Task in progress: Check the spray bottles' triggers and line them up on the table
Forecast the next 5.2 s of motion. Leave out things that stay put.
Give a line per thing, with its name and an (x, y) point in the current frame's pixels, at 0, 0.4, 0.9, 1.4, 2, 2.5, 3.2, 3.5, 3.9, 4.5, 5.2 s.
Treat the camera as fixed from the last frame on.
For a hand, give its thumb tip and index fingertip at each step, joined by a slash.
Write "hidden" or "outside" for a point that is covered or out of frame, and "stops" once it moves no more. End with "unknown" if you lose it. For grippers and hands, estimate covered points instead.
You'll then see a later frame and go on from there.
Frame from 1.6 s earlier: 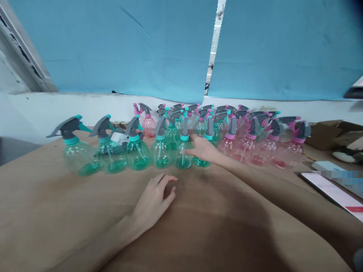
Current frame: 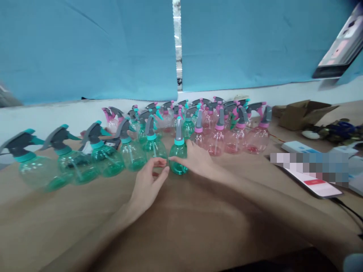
green spray bottle with grey trigger head: (179, 151) (189, 170) (187, 172) (179, 170) stops
left hand: (167, 167)/(166, 164) (197, 160)/(187, 145) (195, 155)/(191, 142) (184, 157)/(186, 145) (184, 159)/(185, 145) (182, 157)/(186, 153) stops
right hand: (171, 157)/(184, 146) (181, 183)/(191, 166) (175, 203)/(187, 163) (191, 195)/(185, 168) (203, 186)/(197, 169) (206, 192)/(197, 169) stops

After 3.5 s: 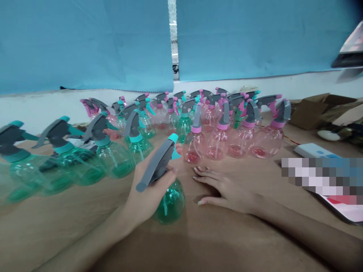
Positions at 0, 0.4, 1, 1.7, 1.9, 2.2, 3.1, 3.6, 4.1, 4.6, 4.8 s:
left hand: (174, 168)/(175, 161) (174, 169)/(174, 165) (174, 169)/(175, 167) (173, 168)/(175, 163) (173, 171)/(172, 170) (174, 169)/(175, 168) (173, 168)/(174, 164) (172, 168)/(170, 169) (172, 167)/(171, 167) (172, 169)/(172, 169) (173, 169)/(175, 169)

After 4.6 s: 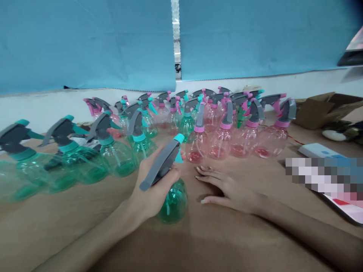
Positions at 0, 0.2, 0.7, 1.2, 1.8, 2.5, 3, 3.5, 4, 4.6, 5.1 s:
left hand: (176, 168)/(176, 168) (177, 168)/(179, 168) (178, 166)/(179, 154) (178, 166)/(178, 159) (178, 165)/(178, 159) (177, 166)/(175, 167) (177, 168)/(179, 168) (179, 166)/(179, 155) unknown
right hand: (205, 204)/(196, 177) (205, 203)/(196, 177) (205, 197)/(196, 178) (205, 195)/(195, 178) stops

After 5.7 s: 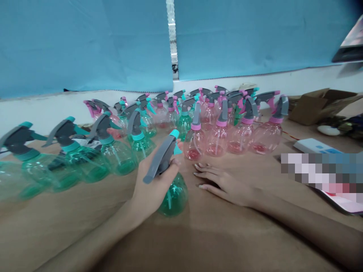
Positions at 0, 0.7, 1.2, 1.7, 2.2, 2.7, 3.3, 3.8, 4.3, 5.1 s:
green spray bottle with grey trigger head: (170, 181) (169, 182) (169, 182) (163, 187) (168, 152) (167, 143) (168, 138) stops
pink spray bottle with grey trigger head: (195, 136) (195, 136) (195, 136) (195, 136) (195, 136) (195, 136) (195, 136) (193, 135) (199, 146) (183, 185)
right hand: (203, 189)/(194, 175) (202, 188)/(193, 175) (194, 202)/(189, 174) (163, 199)/(169, 178) (165, 159)/(177, 145) (164, 150)/(177, 140) (201, 147)/(205, 136) (186, 139)/(199, 129) (191, 150)/(205, 141) (167, 222)/(187, 174)

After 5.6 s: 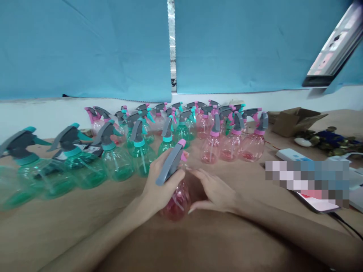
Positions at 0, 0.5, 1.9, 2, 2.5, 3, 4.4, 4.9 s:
pink spray bottle with grey trigger head: (174, 187) (171, 186) (174, 183) (174, 183) (174, 183) (172, 184) (155, 248) (168, 230)
left hand: (181, 169)/(186, 160) (178, 170)/(181, 167) (181, 166)/(185, 156) (181, 166)/(185, 156) (181, 165)/(186, 155) (180, 168)/(183, 167) (165, 209)/(163, 186) (179, 203)/(171, 183)
right hand: (190, 213)/(185, 170) (199, 200)/(193, 177) (200, 199)/(194, 176) (200, 198)/(194, 176) (200, 198)/(194, 176) (200, 198)/(193, 176) (200, 198)/(193, 178) (199, 200)/(193, 179)

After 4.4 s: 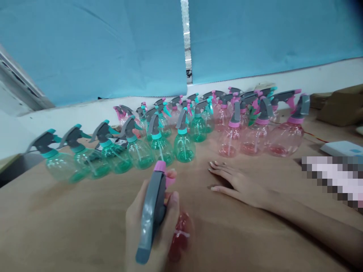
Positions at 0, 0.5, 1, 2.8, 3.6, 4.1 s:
pink spray bottle with grey trigger head: (167, 225) (179, 212) (181, 211) (182, 218) (189, 172) (190, 165)
left hand: (177, 195)/(176, 174) (190, 190)/(183, 172) (190, 197)/(186, 172) (192, 197)/(192, 170) (195, 154)/(195, 137) (200, 153)/(204, 136)
right hand: (214, 190)/(208, 169) (214, 191)/(208, 171) (210, 206)/(203, 183) (210, 205)/(203, 184) (214, 197)/(206, 177) (213, 186)/(207, 172)

